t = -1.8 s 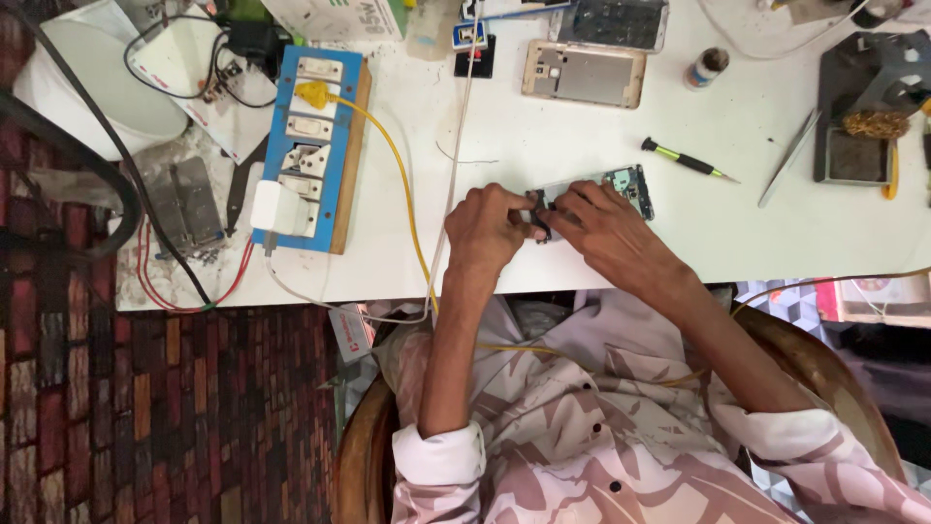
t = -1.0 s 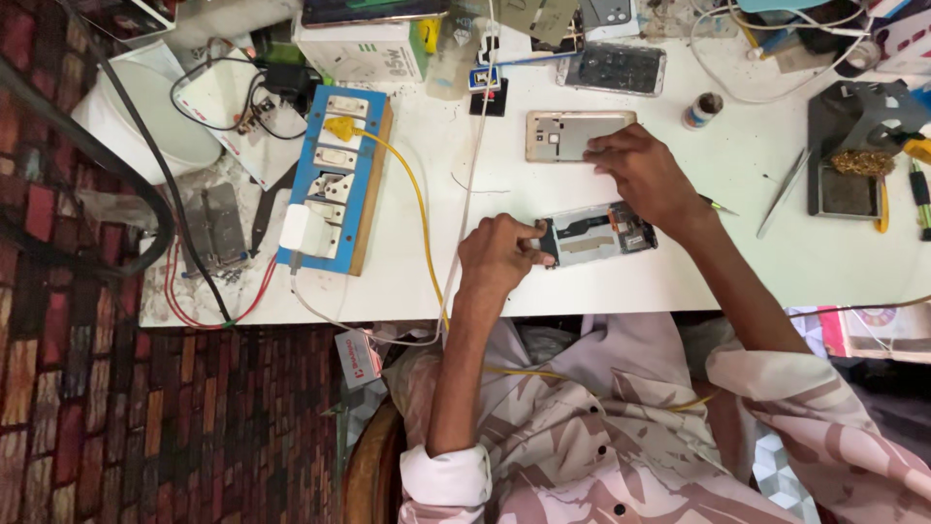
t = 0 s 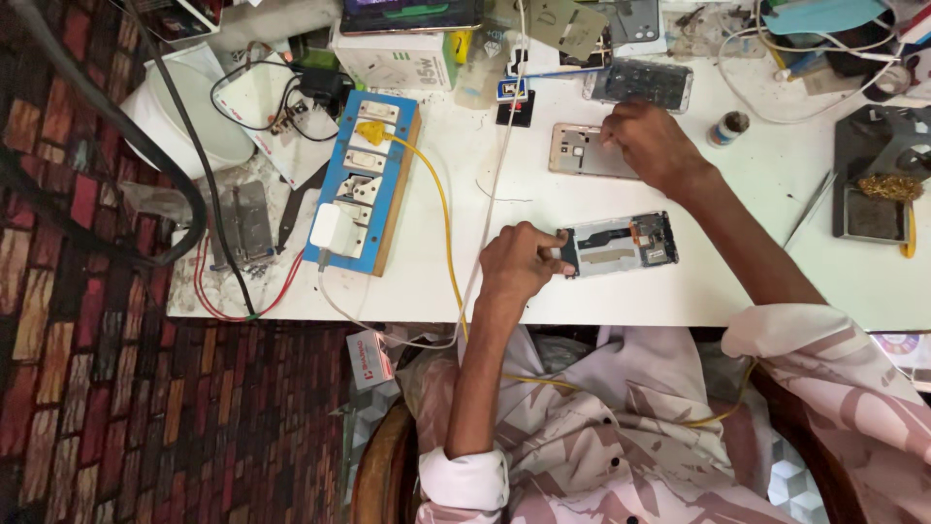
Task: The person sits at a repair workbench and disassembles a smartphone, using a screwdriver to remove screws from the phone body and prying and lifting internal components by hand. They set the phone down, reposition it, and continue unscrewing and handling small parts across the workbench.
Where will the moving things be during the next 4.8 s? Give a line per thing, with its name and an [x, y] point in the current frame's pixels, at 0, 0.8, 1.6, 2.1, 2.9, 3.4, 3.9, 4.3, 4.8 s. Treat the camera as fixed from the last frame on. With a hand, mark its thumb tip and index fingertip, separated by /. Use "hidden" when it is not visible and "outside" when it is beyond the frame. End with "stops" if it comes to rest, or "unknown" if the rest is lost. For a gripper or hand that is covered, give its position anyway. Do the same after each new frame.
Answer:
left hand: [571, 269]/[564, 241] [596, 257]/[619, 240] [589, 261]/[605, 238] [565, 277]/[589, 259] [574, 260]/[599, 251] [564, 268]/[570, 240] [574, 292]/[563, 238] [575, 299]/[565, 242] [576, 303]/[573, 247]
right hand: [617, 139]/[597, 137] [630, 239]/[620, 245] [621, 251]/[601, 249] [604, 279]/[589, 268] [606, 268]/[597, 267] [618, 257]/[621, 247] [620, 279]/[616, 271] stops

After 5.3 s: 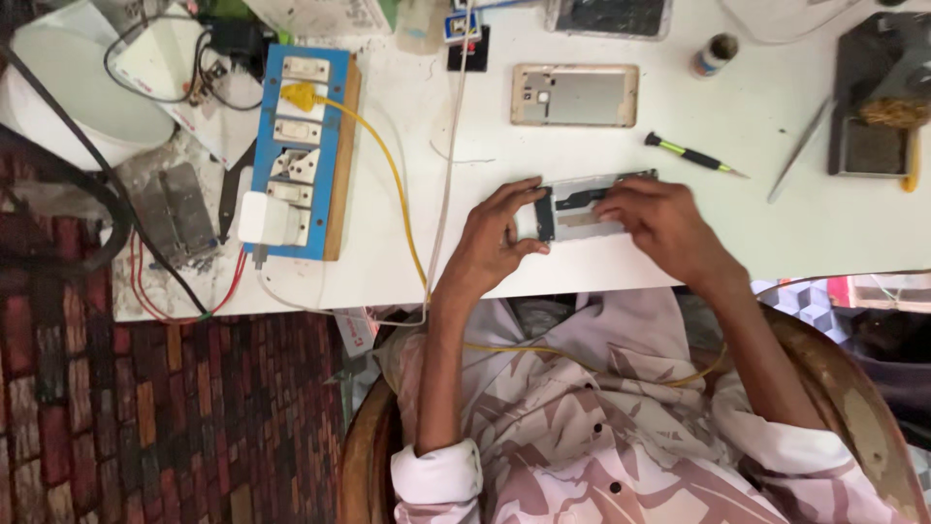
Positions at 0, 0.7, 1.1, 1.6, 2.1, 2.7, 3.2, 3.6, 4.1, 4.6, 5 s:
left hand: [544, 256]/[540, 194] [538, 244]/[534, 188] [521, 212]/[535, 184] [538, 214]/[540, 187] [542, 214]/[543, 185] [541, 213]/[543, 186] [550, 248]/[544, 219] [538, 246]/[547, 224] [528, 246]/[542, 217] [547, 238]/[548, 182] [554, 236]/[554, 189]
right hand: [627, 219]/[603, 209] [594, 228]/[581, 218] [573, 224]/[560, 214] [581, 228]/[563, 218] [586, 225]/[562, 214] [590, 228]/[562, 216] [617, 191]/[596, 183] [618, 193]/[597, 182] [759, 132]/[749, 124] [715, 155]/[697, 143] [694, 182]/[699, 159]

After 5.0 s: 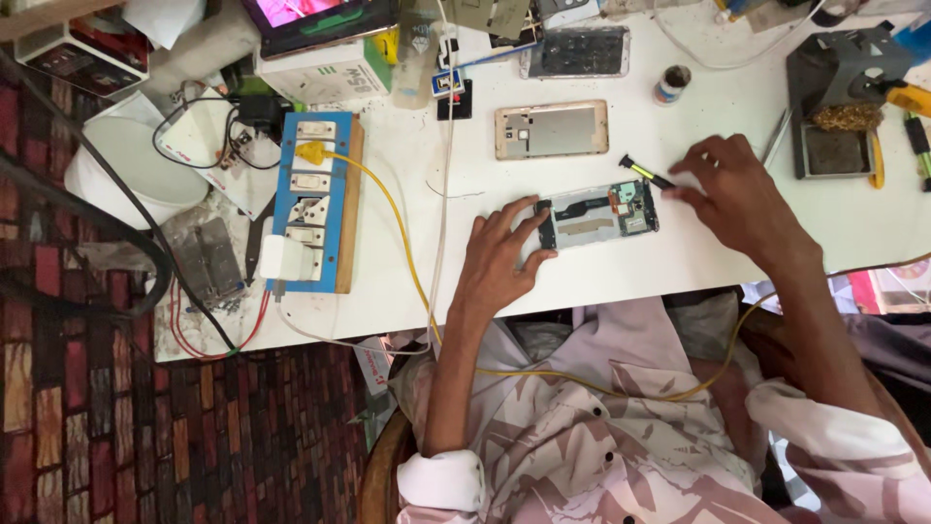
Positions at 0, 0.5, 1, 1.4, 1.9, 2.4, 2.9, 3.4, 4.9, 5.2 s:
black and green precision screwdriver: [665, 183] [745, 161] [624, 215] [616, 215] [646, 222] [617, 211] [606, 216] [608, 216] [595, 199] hidden
left hand: [550, 258]/[545, 214] [551, 257]/[545, 213] [548, 250]/[546, 221] [553, 255]/[546, 221] [556, 256]/[547, 221] [554, 251]/[548, 217] [556, 254]/[548, 219] [557, 256]/[548, 219] [568, 247]/[563, 202] [551, 222]/[568, 207]
right hand: [675, 196]/[677, 175] [724, 179]/[754, 156] [594, 222]/[598, 212] [595, 222]/[662, 181] [615, 227]/[713, 193] [600, 212]/[665, 176] [591, 211]/[655, 179] [594, 213]/[655, 181] [566, 237]/[565, 166] [590, 214]/[552, 176]

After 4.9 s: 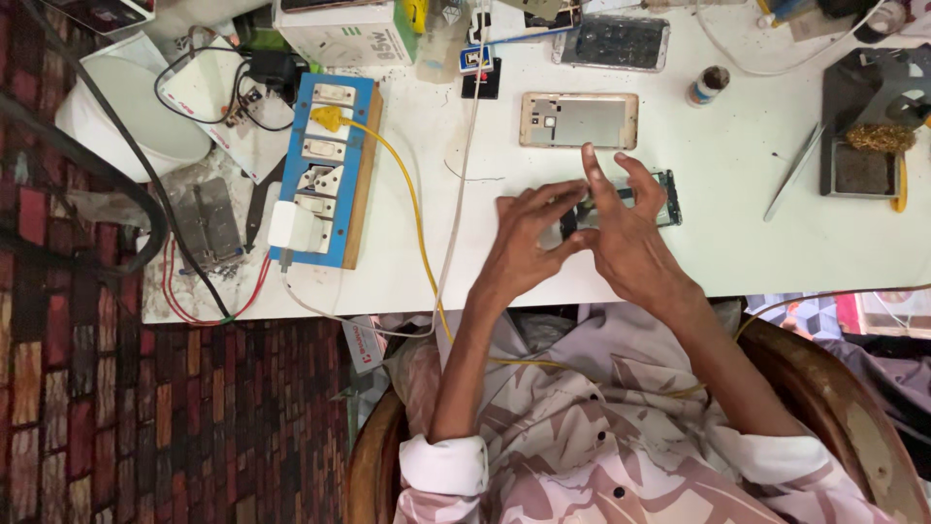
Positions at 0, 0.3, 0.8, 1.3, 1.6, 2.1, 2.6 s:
left hand: [584, 242]/[584, 195] [568, 215]/[587, 201] [571, 220]/[593, 195] [568, 212]/[593, 195] [564, 203]/[580, 176] [550, 213]/[561, 211] [575, 209]/[587, 203]
right hand: [581, 232]/[590, 158] [610, 210]/[578, 167] [611, 202]/[596, 182] [605, 202]/[602, 194] [601, 191]/[591, 185] [581, 207]/[576, 197] [593, 203]/[596, 193]

